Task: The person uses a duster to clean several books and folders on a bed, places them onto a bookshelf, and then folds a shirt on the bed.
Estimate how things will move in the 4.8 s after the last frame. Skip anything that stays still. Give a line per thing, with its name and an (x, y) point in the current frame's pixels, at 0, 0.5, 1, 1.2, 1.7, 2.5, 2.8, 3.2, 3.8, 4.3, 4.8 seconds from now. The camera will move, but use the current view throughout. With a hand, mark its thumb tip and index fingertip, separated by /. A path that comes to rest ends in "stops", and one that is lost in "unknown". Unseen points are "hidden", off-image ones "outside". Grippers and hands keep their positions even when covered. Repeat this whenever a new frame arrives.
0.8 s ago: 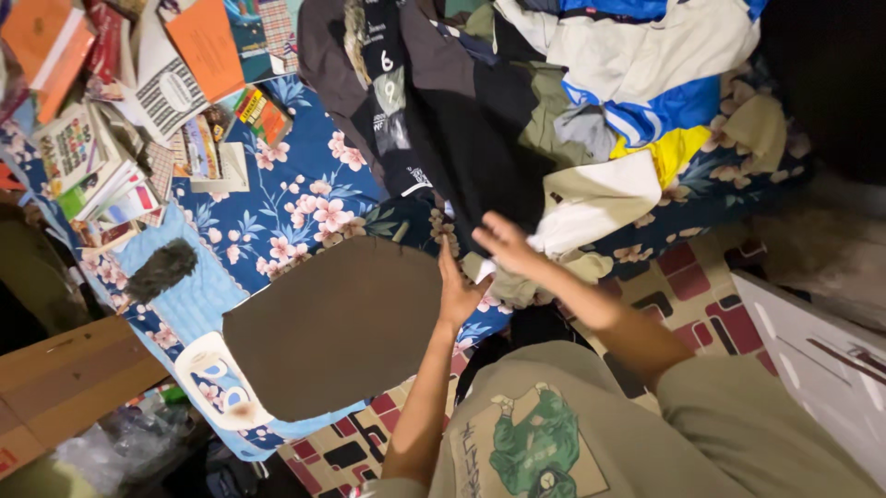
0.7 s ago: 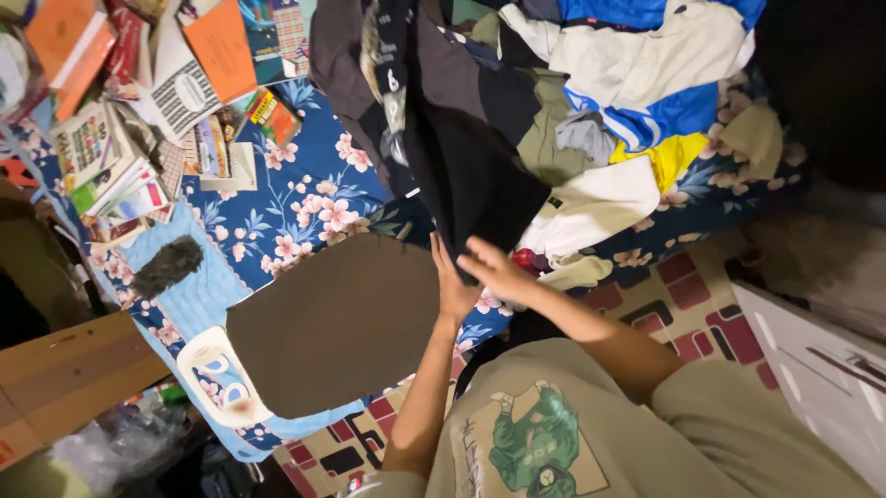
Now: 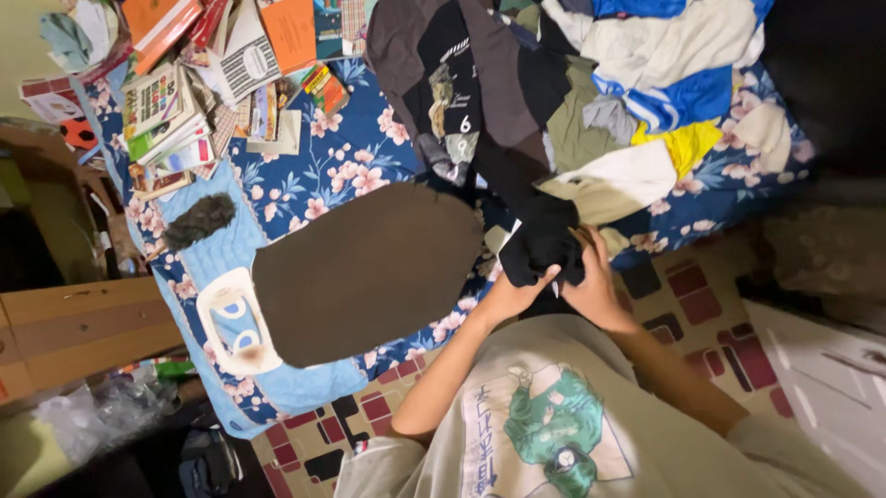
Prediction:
black T-shirt with white sun logo: (537, 238) (458, 374) (343, 389) (317, 341) (403, 254) (393, 257) (352, 266) (217, 194) (368, 281) (376, 273) (372, 279)
left hand: (556, 268)/(548, 238) (421, 357)/(417, 349) (252, 396)/(247, 391) (203, 319)/(188, 311) (392, 351)/(367, 336) (334, 395)/(333, 389) (252, 336)/(243, 334) (80, 255)/(65, 248) (288, 407)/(286, 401) (313, 367)/(313, 372) (309, 352)/(330, 347)
right hand: (558, 274)/(577, 230) (493, 385)/(482, 364) (347, 346)/(348, 329) (358, 263)/(350, 266) (475, 235)/(488, 221) (481, 221)/(471, 205) (438, 180)/(432, 173) (396, 69)/(385, 73) (506, 257)/(516, 259) (498, 298)/(509, 314) (479, 324)/(501, 319)

